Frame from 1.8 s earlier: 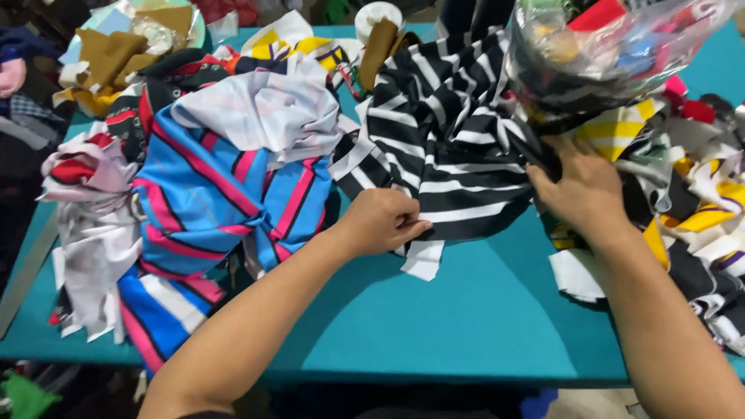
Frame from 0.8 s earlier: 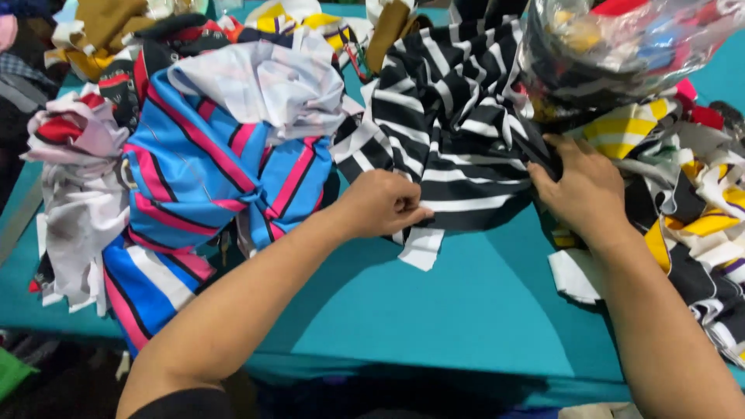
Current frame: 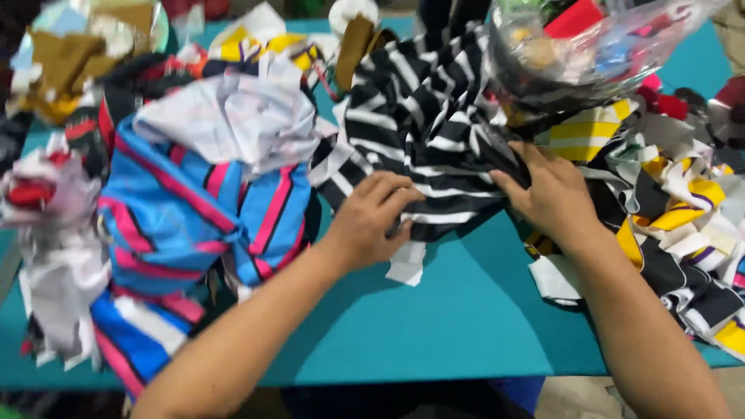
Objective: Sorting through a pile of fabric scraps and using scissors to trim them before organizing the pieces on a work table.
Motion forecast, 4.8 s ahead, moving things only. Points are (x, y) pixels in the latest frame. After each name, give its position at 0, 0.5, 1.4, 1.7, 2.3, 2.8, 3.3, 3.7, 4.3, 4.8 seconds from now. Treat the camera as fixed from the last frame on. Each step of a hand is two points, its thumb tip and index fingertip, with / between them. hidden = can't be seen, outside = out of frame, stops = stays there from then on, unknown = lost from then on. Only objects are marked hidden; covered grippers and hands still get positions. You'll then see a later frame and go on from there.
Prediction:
black-and-white striped fabric: (425, 137) (427, 139) (429, 173) (437, 176) (550, 156) (471, 180) (447, 181) (444, 187) (449, 186) (447, 217)
left hand: (410, 219)/(420, 197) (407, 209)/(407, 211) (423, 207)/(400, 158) (424, 161)/(421, 147) (412, 241)/(417, 225) (372, 187)/(370, 191) (432, 150)/(427, 138) (413, 185)/(401, 139) (394, 204)/(394, 153) (445, 211)/(427, 159)
right hand: (493, 172)/(510, 148) (532, 153)/(539, 106) (461, 218)/(456, 148) (465, 192)/(484, 123) (544, 162)/(547, 155) (478, 201)/(497, 117) (472, 184)/(505, 130) (498, 211)/(487, 194) (534, 210)/(524, 172) (537, 197)/(511, 171)

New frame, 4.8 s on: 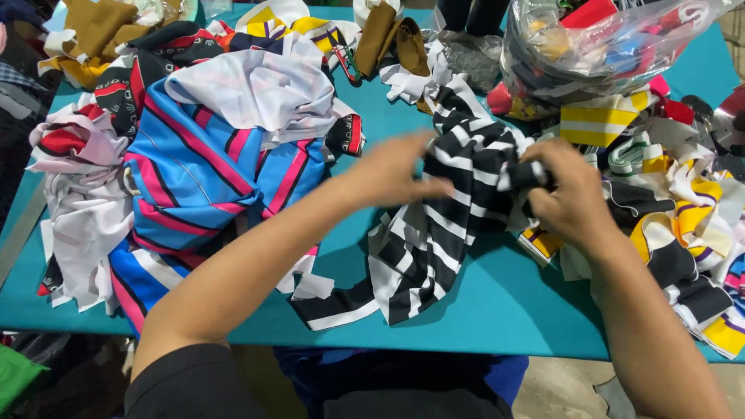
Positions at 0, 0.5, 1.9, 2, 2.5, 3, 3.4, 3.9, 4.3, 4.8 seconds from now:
black-and-white striped fabric: (454, 198) (432, 144) (439, 134) (435, 134) (455, 129) (450, 129) (436, 130) (464, 120) (438, 119) (442, 127)
left hand: (453, 189)/(440, 140) (363, 55)/(346, 20) (372, 157)/(333, 145) (344, 137)/(348, 138) (399, 165)/(403, 84) (418, 244)/(420, 216) (406, 192)/(392, 178) (415, 93)/(405, 54) (393, 165)/(387, 153) (404, 150)/(406, 137)
right hand: (542, 185)/(519, 158) (512, 108)/(509, 52) (573, 152)/(569, 152) (547, 173)/(539, 165) (464, 264)/(455, 257) (527, 275)/(532, 234) (522, 212)/(516, 169) (462, 197)/(461, 168) (516, 155)/(512, 159) (512, 166)/(508, 179)

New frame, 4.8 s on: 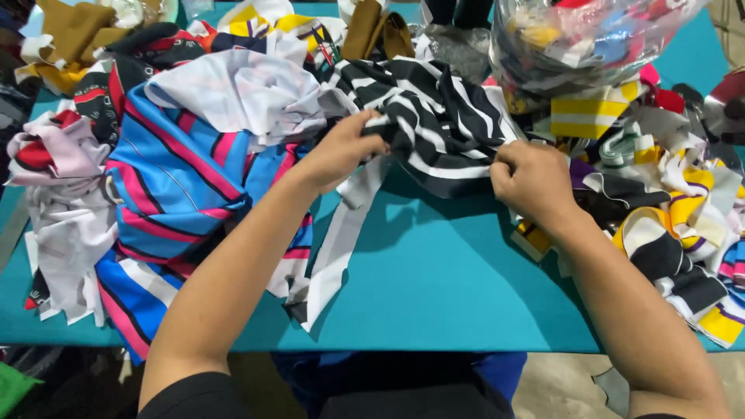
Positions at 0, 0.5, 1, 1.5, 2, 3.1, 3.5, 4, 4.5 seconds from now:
black-and-white striped fabric: (431, 126) (424, 126) (420, 120) (430, 125) (429, 125) (449, 136) (451, 136) stops
yellow and white scrap with purple stripe: hidden hidden hidden hidden hidden (606, 277) (606, 277) (598, 285) (625, 271)
left hand: (392, 150)/(394, 136) (389, 173)/(417, 147) (383, 130)/(381, 97) (402, 150)/(404, 91) (386, 149)/(386, 148) (403, 136)/(410, 134) (373, 143)/(388, 164) (541, 234)/(553, 220) (586, 226)/(599, 215)
right hand: (502, 163)/(499, 176) (515, 153)/(522, 143) (499, 152)/(488, 145) (453, 182)/(449, 169) (513, 143)/(501, 144) (519, 225)/(507, 192) (584, 217)/(603, 190) (603, 234)/(599, 204) (609, 268)/(618, 217)

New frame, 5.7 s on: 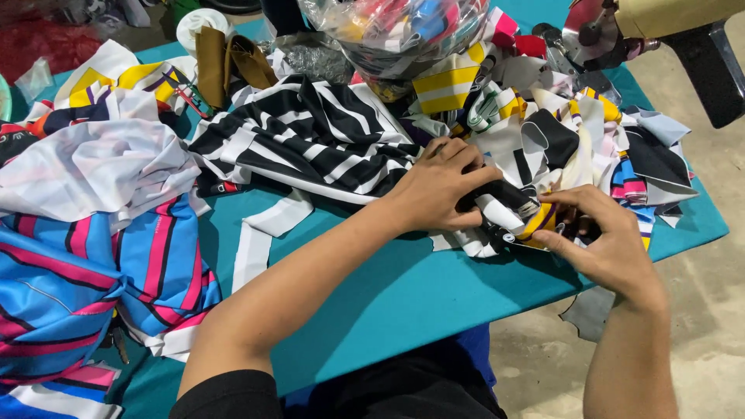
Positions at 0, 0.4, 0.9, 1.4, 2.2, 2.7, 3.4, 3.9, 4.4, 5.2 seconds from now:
large black tailor's scissors: hidden hidden hidden hidden (522, 192) (474, 237) (268, 238) (281, 298) (287, 309) (266, 187)
yellow and white scrap with purple stripe: (539, 219) (580, 203) stops
left hand: (482, 210)/(495, 175) (486, 216)/(504, 181) (498, 204)/(503, 186) (505, 205)/(521, 199) (278, 264)/(282, 274) unknown
right hand: (537, 237)/(544, 200) (625, 200)/(628, 198) (547, 215)/(543, 207) (538, 245)/(553, 219) (630, 234)/(633, 213) (604, 254)/(593, 231) (431, 314)/(396, 253) (431, 268)/(428, 255) (506, 261)/(524, 254) (351, 239)/(325, 193)

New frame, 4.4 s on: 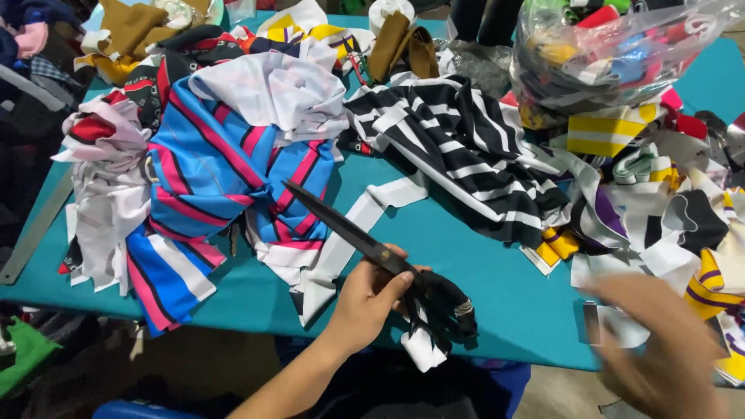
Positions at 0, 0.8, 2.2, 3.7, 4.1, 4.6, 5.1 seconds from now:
large black tailor's scissors: (393, 263) (428, 153) (498, 138) (461, 174) (438, 165) (434, 175) (440, 177)
left hand: (408, 274)/(408, 260) (445, 165)/(443, 150) (454, 201)/(457, 202) (466, 240)/(478, 244) (458, 218)/(470, 204) (470, 223)/(472, 213) (456, 234)/(478, 232)
right hand: (591, 316)/(610, 318) (487, 224)/(479, 177) (502, 186)/(511, 161) (496, 223)/(480, 185) (461, 254)/(455, 193) (468, 249)/(451, 194) (476, 237)/(463, 189)

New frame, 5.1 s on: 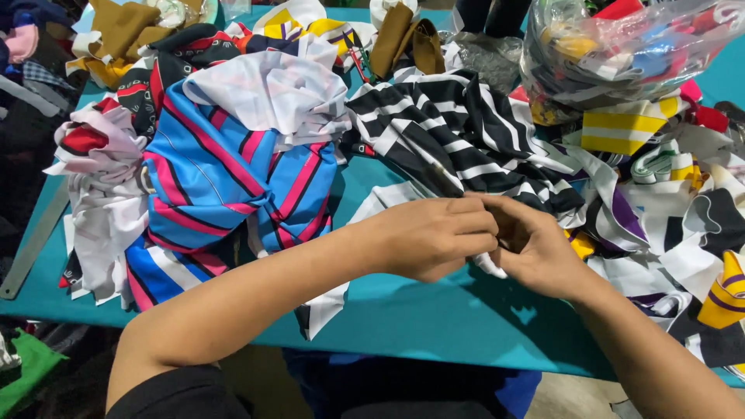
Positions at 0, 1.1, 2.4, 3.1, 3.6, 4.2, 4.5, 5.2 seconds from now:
black-and-white striped fabric: (463, 142) (463, 142) (443, 147) (455, 134) (433, 149) (432, 147) (450, 138) (437, 142)
large black tailor's scissors: (449, 184) (417, 231) (511, 185) (511, 145) (523, 140) (536, 130) (543, 128) (521, 136)
left hand: (468, 245)/(492, 243) (472, 277)/(489, 244) (384, 259)/(392, 254) (399, 112)/(404, 107) (399, 164)/(411, 157) (399, 195)/(411, 169) (387, 140)/(391, 146) (396, 153)/(370, 100)
right hand: (488, 245)/(473, 196) (486, 282)/(460, 284) (525, 259)/(501, 193) (505, 214)/(516, 159) (500, 206)/(526, 149) (505, 199)/(543, 147) (511, 196)/(553, 143) (498, 206)/(524, 147)

